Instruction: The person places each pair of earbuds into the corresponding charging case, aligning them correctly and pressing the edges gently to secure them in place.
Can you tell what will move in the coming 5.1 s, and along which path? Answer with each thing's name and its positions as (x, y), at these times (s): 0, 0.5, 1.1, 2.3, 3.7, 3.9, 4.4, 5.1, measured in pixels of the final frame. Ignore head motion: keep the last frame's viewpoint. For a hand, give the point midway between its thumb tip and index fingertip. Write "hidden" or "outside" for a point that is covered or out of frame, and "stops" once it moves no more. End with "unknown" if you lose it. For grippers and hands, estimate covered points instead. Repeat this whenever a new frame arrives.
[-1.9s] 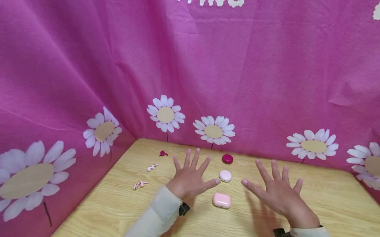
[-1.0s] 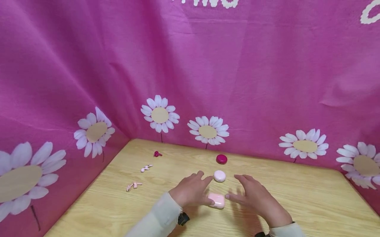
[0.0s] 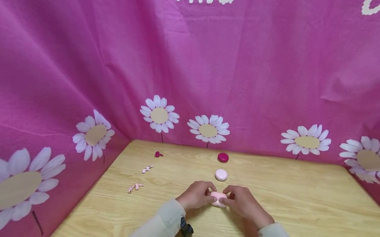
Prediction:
pink rectangular charging case: (218, 199) (218, 198) (221, 193) (220, 186) stops
left hand: (217, 193) (217, 193) (219, 187) (217, 177) stops
right hand: (222, 194) (222, 195) (225, 187) (225, 181) stops

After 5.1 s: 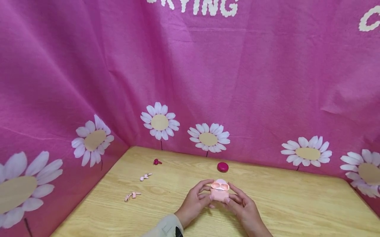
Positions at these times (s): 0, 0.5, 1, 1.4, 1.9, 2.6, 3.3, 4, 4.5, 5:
left hand: (215, 185) (216, 186) (214, 184) (197, 176) (151, 177) (137, 191) (140, 190) (142, 191) (141, 189) (136, 179)
right hand: (228, 189) (225, 194) stops

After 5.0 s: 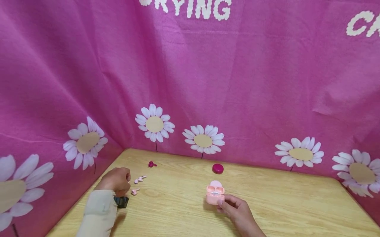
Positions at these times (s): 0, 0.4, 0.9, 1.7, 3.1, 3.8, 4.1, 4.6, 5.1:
pink earbud: hidden (137, 170) (148, 170) (173, 170) hidden (206, 185) (207, 185) (208, 189) (208, 191)
left hand: (130, 182) (145, 173) (153, 171) (178, 170) (211, 179) (211, 183) (211, 183) (212, 188) (212, 189)

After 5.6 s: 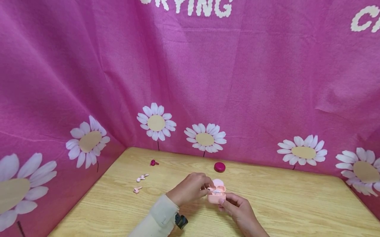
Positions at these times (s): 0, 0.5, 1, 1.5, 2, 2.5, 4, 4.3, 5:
left hand: (214, 187) (213, 188) (214, 187) (214, 187) (214, 189) (215, 190) (158, 169) (155, 170) (146, 177)

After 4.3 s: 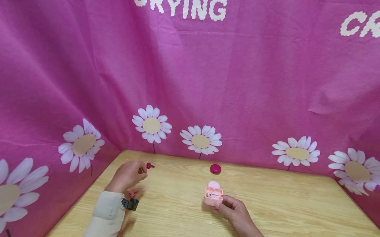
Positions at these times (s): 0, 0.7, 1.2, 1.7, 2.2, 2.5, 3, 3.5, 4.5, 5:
pink earbud: (132, 194) (132, 194) (132, 194) (134, 192) (135, 192) (136, 192) (139, 189) (142, 183) (158, 176) (171, 172)
left hand: (150, 173) (141, 181) (137, 190) (137, 191) (137, 192) (138, 192) (143, 188) (147, 184) (162, 175) (175, 174)

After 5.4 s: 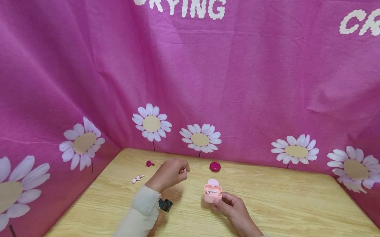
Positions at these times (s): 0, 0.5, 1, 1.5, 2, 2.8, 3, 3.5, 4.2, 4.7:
pink earbud: (185, 170) (202, 175) (215, 183) (215, 184) (218, 186) (219, 190) (219, 190) (219, 192) hidden hidden
left hand: (189, 170) (205, 174) (217, 182) (218, 184) (219, 183) (220, 187) (220, 187) (219, 190) stops

